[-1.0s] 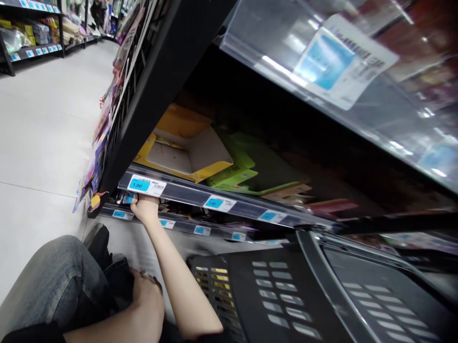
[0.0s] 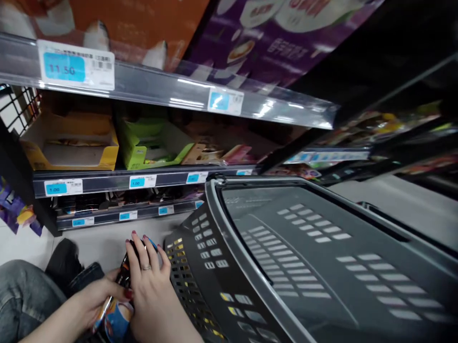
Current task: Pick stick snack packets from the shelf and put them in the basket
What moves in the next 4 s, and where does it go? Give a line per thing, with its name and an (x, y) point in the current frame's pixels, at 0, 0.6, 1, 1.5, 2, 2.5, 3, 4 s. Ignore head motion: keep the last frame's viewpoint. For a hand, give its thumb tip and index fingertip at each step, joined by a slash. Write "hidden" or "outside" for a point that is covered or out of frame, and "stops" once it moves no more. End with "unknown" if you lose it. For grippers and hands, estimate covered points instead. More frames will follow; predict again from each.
black and blue stick packet: hidden (132, 277) (141, 267) (145, 272) (150, 261) (151, 244) (135, 246) (135, 245)
black and blue stick packet: hidden (121, 275) (122, 272) (123, 294) (113, 273) (104, 254) (82, 236) (80, 233)
black and blue stick packet: hidden (114, 274) (114, 271) (107, 264) (100, 258) (93, 251) (71, 231) (69, 230)
left hand: (128, 299)/(135, 277) (138, 293)/(138, 267) (145, 287)/(137, 263) (137, 294)/(138, 283) unknown
right hand: (125, 297)/(124, 244) (136, 249)/(138, 253) (147, 243)/(158, 255) (162, 239)/(153, 238) (158, 236)/(157, 239) (181, 233)/(174, 229) (173, 242)/(171, 252) (179, 256)/(170, 250)

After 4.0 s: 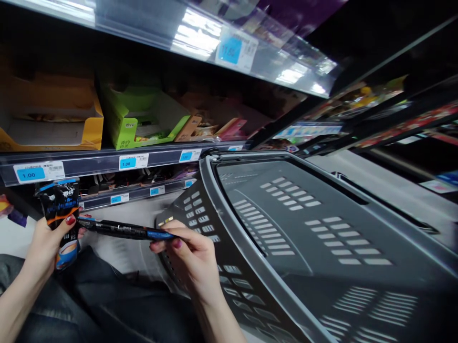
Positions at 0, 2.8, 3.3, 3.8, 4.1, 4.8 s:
black and blue stick packet: (63, 223) (111, 258) (128, 259) (141, 260) (145, 252) (137, 234)
black and blue stick packet: (49, 221) (95, 254) (106, 264) (105, 282) (102, 258) (77, 238)
left hand: (78, 214)/(78, 211) (118, 260)/(121, 249) (134, 285)/(134, 261) (120, 266)/(132, 268) (127, 275)/(123, 254) (103, 235)/(93, 227)
right hand: (173, 239)/(163, 234) (196, 282)/(194, 265) (142, 220)/(144, 230) (177, 225)/(166, 228) (176, 220)/(164, 211) (172, 218)/(167, 210)

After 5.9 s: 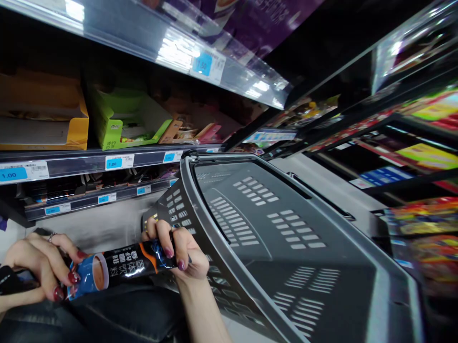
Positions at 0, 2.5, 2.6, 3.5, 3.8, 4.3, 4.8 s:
black and blue stick packet: (11, 280) (91, 259) (87, 263) (115, 259) (116, 259) (125, 261) (128, 255)
left hand: (55, 284)/(51, 299) (102, 240)/(105, 239) (101, 241)/(106, 243) (122, 276)/(121, 272) (122, 288)/(122, 283) (111, 283)/(130, 292) (122, 292)/(112, 284)
right hand: (175, 252)/(183, 265) (246, 186)/(242, 196) (160, 262)/(158, 251) (111, 238)/(111, 235) (114, 235)/(115, 235) (133, 234)/(129, 232) (143, 221)/(130, 214)

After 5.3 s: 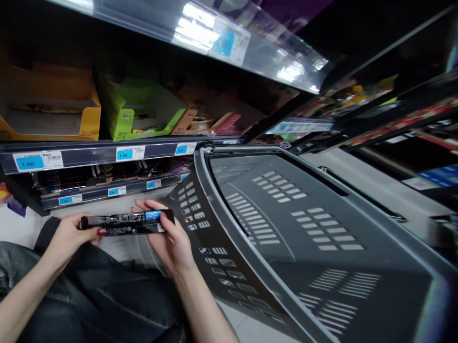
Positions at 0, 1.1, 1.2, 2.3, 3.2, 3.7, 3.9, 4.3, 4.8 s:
black and blue stick packet: (127, 224) (117, 218) (116, 218) (121, 219) hidden hidden hidden hidden hidden
left hand: (111, 238)/(106, 237) (88, 214)/(86, 204) (89, 218)/(85, 206) (95, 218)/(94, 209) (117, 246)/(124, 242) (123, 247)/(125, 239) (120, 250)/(120, 242) (104, 258)/(108, 237) (100, 243)/(105, 232)
right hand: (161, 210)/(148, 200) (154, 218)/(145, 212) (159, 219)/(149, 215) (157, 220)/(142, 211) unknown

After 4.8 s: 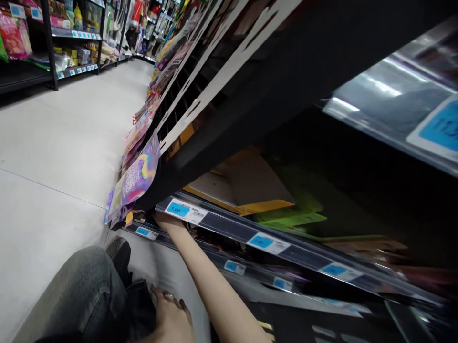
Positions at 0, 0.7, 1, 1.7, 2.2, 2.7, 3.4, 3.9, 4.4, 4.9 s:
bunch of black and blue stick packets: hidden hidden hidden hidden hidden hidden hidden (180, 244) (186, 341) outside
left hand: (185, 320)/(182, 301) (180, 320)/(180, 303) (171, 322)/(178, 307) (174, 323)/(178, 308) (176, 327)/(179, 311) (173, 275)/(173, 256) (160, 247)/(156, 224) (160, 249)/(156, 227) (200, 278)/(198, 284) outside/(250, 340)

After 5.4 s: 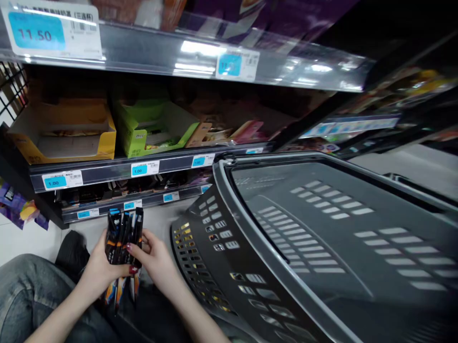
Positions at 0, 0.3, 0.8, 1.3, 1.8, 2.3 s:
bunch of black and blue stick packets: (118, 255) (107, 255) (113, 274) (79, 258) (72, 256) (72, 253)
black and blue stick packet: (136, 253) (153, 245) (167, 231) (140, 235) (131, 232) (131, 232)
left hand: (133, 265)/(123, 234) (124, 254)/(119, 236) (117, 293)/(136, 251) (78, 256)/(102, 230) (74, 255)/(92, 224) (76, 251)/(95, 225)
right hand: (127, 244)/(128, 236) (153, 224)/(148, 218) (169, 225)/(165, 214) (166, 234)/(157, 233) (163, 231)/(150, 234) (162, 230)/(147, 236)

